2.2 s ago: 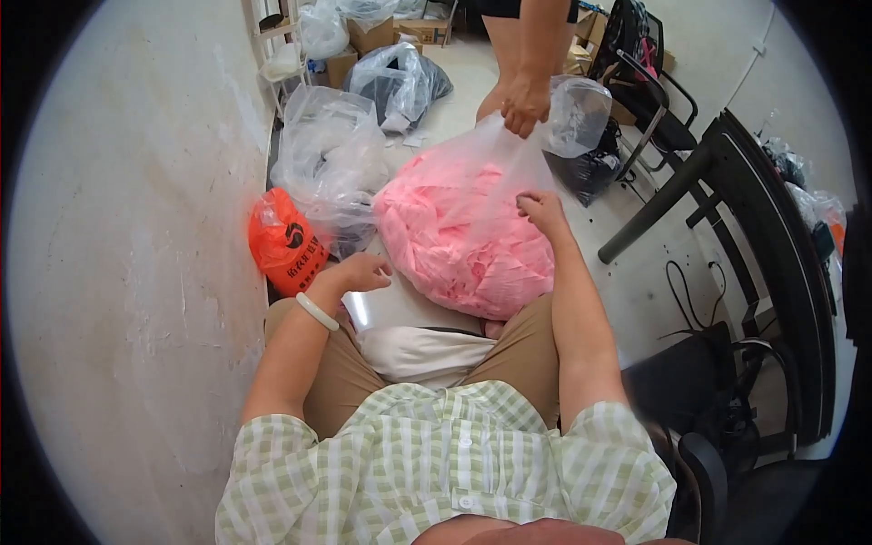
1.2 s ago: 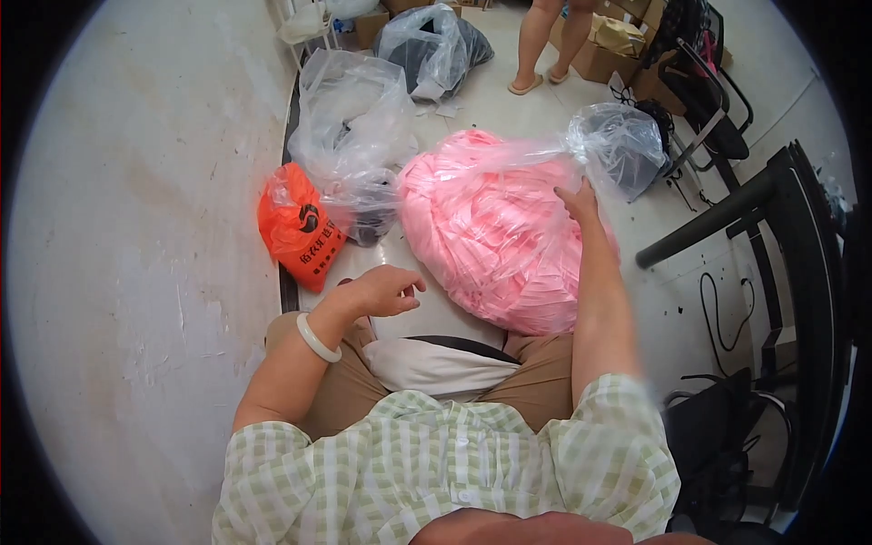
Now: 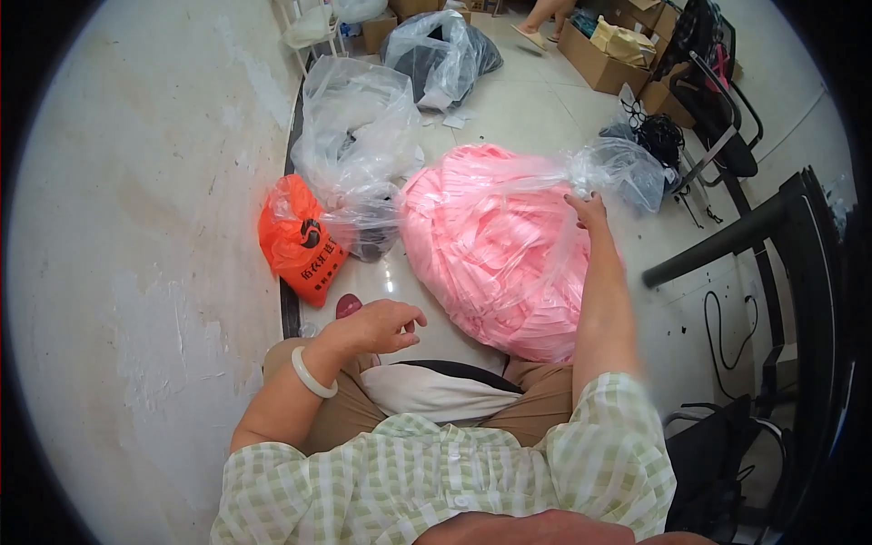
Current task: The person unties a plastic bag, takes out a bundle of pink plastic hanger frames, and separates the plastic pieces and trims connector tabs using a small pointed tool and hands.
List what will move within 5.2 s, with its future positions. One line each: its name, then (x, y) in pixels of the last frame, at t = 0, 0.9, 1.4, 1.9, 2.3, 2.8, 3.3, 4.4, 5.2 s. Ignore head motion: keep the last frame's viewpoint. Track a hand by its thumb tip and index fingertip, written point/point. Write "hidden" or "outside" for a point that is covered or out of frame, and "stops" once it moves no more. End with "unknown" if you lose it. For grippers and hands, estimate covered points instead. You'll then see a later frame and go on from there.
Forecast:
large clear plastic bag of pink pieces: (500, 248) (510, 245) (504, 267) (503, 273) (501, 270) (499, 270) (487, 270) (497, 278) (496, 276)
green-handled pointed tool: hidden hidden hidden hidden (616, 94) (595, 207) hidden (531, 293) (536, 269)
left hand: (413, 339)/(420, 324) (412, 336)/(417, 321) (424, 310)/(428, 297) (532, 291)/(516, 272) (509, 287)/(510, 273) (507, 291)/(507, 276) (514, 295)/(514, 282) (519, 250)/(511, 260) (508, 284)/(511, 284)
right hand: (567, 195)/(592, 192) (627, 175)/(634, 181) (515, 293)/(531, 299) (480, 383)/(491, 379) (615, 234)/(611, 220) (594, 180)/(584, 167) (540, 252)/(536, 249) (522, 289)/(531, 298) (541, 267)/(536, 260)

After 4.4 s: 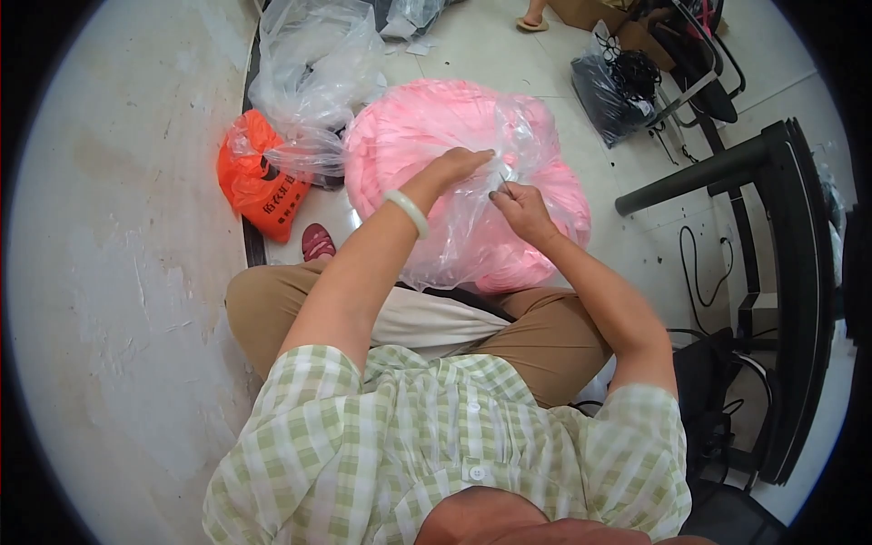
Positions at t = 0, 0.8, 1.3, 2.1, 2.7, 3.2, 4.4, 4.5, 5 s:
green-handled pointed tool: (505, 189) (508, 174) hidden hidden (500, 178) (526, 163) (486, 203) (481, 215) (495, 231)
left hand: (488, 157)/(481, 170) (478, 193)/(481, 195) (478, 199)/(477, 201) (501, 230)/(485, 218) (489, 228)/(484, 223) (494, 231)/(486, 228) (474, 235)/(472, 230) (470, 231)/(470, 226) (458, 226)/(456, 220)
right hand: (494, 195)/(504, 205) (512, 177)/(506, 171) (510, 179)/(518, 181) (478, 182)/(478, 184) (492, 177)/(497, 185) (511, 168)/(507, 175) (478, 199)/(484, 209) (476, 210)/(480, 217) (486, 223)/(485, 232)

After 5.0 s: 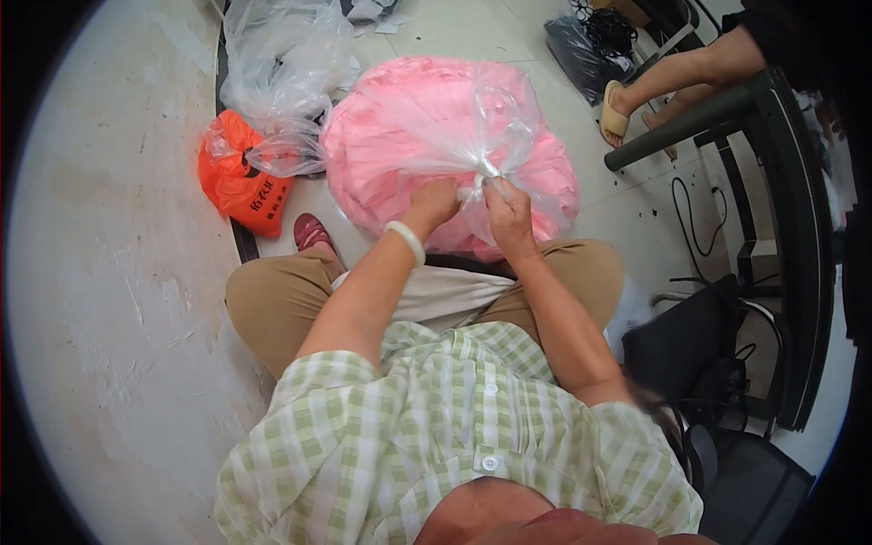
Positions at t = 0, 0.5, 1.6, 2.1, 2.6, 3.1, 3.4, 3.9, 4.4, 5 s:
large clear plastic bag of pink pieces: (447, 153) (443, 147) (441, 155) (443, 152) (438, 154) (436, 153) (458, 149) (470, 150) (468, 152) (468, 170)
green-handled pointed tool: (496, 188) (501, 176) hidden (497, 107) (493, 97) (492, 110) (491, 117) (490, 128) (505, 155) (531, 205)
left hand: (452, 194)/(449, 188) (480, 157)/(497, 148) (477, 159)/(468, 151) (478, 160)/(469, 154) (480, 160)/(468, 144) (480, 142)/(472, 141) (481, 144)/(469, 146) (489, 159)/(473, 152) (489, 171)/(486, 148) (512, 178)/(507, 150)
right hand: (483, 185)/(482, 194) (487, 167)/(483, 172) (517, 129)/(517, 120) (490, 113)/(495, 110) (471, 87)/(464, 95) (502, 130)/(500, 138) (486, 136)/(487, 140) (472, 115)/(468, 126) (497, 131)/(486, 145) (508, 189)/(503, 210)

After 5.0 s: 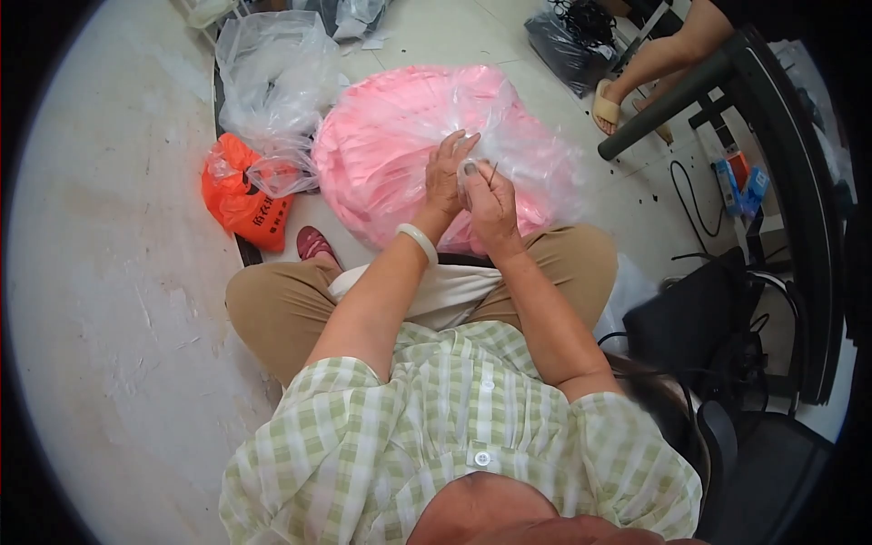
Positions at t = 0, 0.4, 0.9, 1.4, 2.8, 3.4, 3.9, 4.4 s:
large clear plastic bag of pink pieces: (436, 159) (431, 152) (442, 152) (447, 153) (439, 152) (471, 155) (473, 157) (459, 151)
green-handled pointed tool: (492, 181) (540, 164) (591, 148) (583, 157) hidden hidden hidden hidden
left hand: (485, 165)/(478, 140) (468, 151)/(464, 123) (454, 146)/(456, 135) (447, 148)/(450, 132) (440, 144)/(432, 128) (439, 128)/(436, 115) (427, 144)/(438, 132) (422, 134)/(415, 130)
right hand: (467, 169)/(464, 189) (462, 186)/(460, 201) (599, 115)/(592, 127) (584, 120)/(564, 114) (461, 137)/(466, 121) (534, 101)/(532, 97) (498, 140)/(494, 132) (569, 116)/(572, 118)

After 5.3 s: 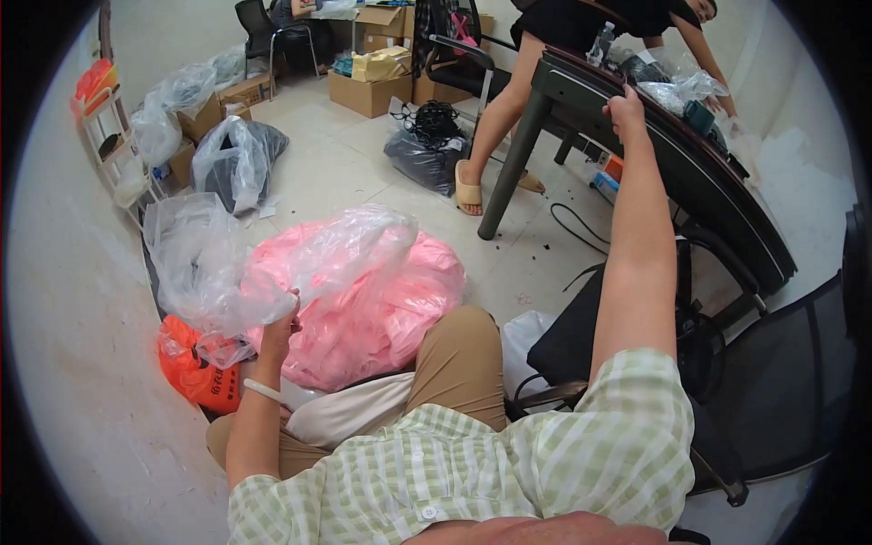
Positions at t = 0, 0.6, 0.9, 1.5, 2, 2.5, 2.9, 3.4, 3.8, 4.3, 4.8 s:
green-handled pointed tool: (627, 86) (611, 96) (538, 135) (408, 218) hidden hidden hidden hidden hidden hidden hidden
pink-handled scissors: hidden hidden hidden hidden hidden hidden hidden (362, 95) (362, 95) (362, 95) (342, 238)
left hand: (296, 301)/(297, 293) (281, 306)/(282, 304) (280, 304)/(280, 308) (290, 310)/(290, 306) (250, 293)/(257, 292) (249, 246)/(257, 242) (217, 249)/(223, 249) (220, 283)/(222, 278) (221, 257)/(224, 248) (296, 364)/(295, 348) (300, 285)/(296, 266)
right hand: (613, 101)/(625, 80) (592, 111)/(595, 102) (436, 188)/(443, 180) (391, 226)/(399, 224) (432, 181)/(430, 186) (472, 181)/(468, 186) (477, 197)/(472, 206) (393, 240)/(392, 230) (374, 350)/(374, 349) (361, 325)/(359, 322) (357, 240)/(355, 233)

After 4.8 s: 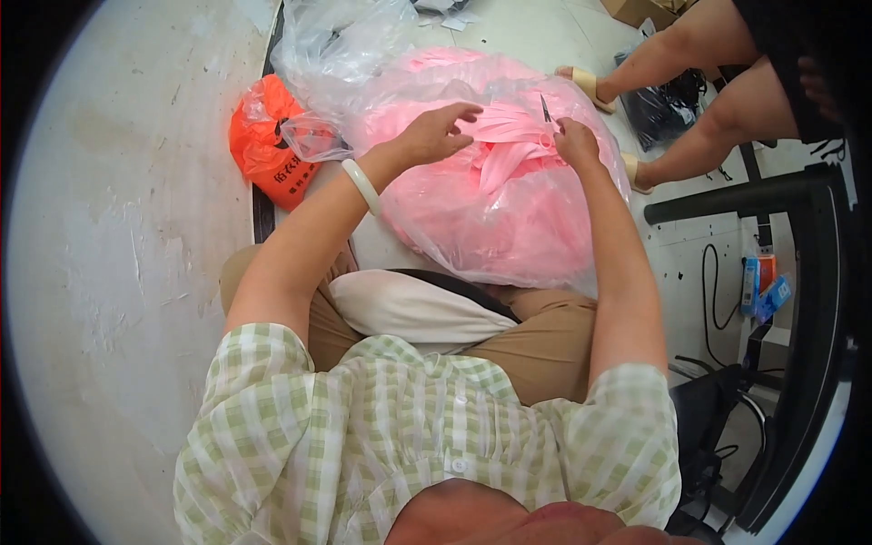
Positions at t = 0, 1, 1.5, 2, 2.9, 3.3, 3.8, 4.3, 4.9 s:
large clear plastic bag of pink pieces: (488, 166) (488, 166) (488, 166) (488, 166) (488, 161) (480, 162) (435, 201) stops
green-handled pointed tool: hidden hidden hidden hidden hidden (503, 134) hidden hidden (628, 359)
pink-handled scissors: (549, 120) (724, 335) (648, 453) (639, 459) stops
bundle of pink plastic strips: (512, 139) (512, 139) (512, 139) (512, 139) (498, 148) (519, 161) (622, 184) (478, 267) (472, 267)
left hand: (466, 140)/(476, 113) (481, 168)/(483, 160) (498, 216)/(503, 206) (487, 198)/(494, 185) (427, 127)/(418, 121) (419, 95)/(417, 89) (509, 139)/(506, 98) (480, 247)/(487, 191) (463, 252)/(463, 248)
right hand: (559, 133)/(559, 123) (712, 357)/(715, 344) (651, 469)/(656, 457) (691, 295)/(688, 290) (506, 135)/(499, 126) (508, 138)/(507, 135) (733, 124)/(718, 108) (507, 206)/(504, 197) (630, 340)/(632, 332)

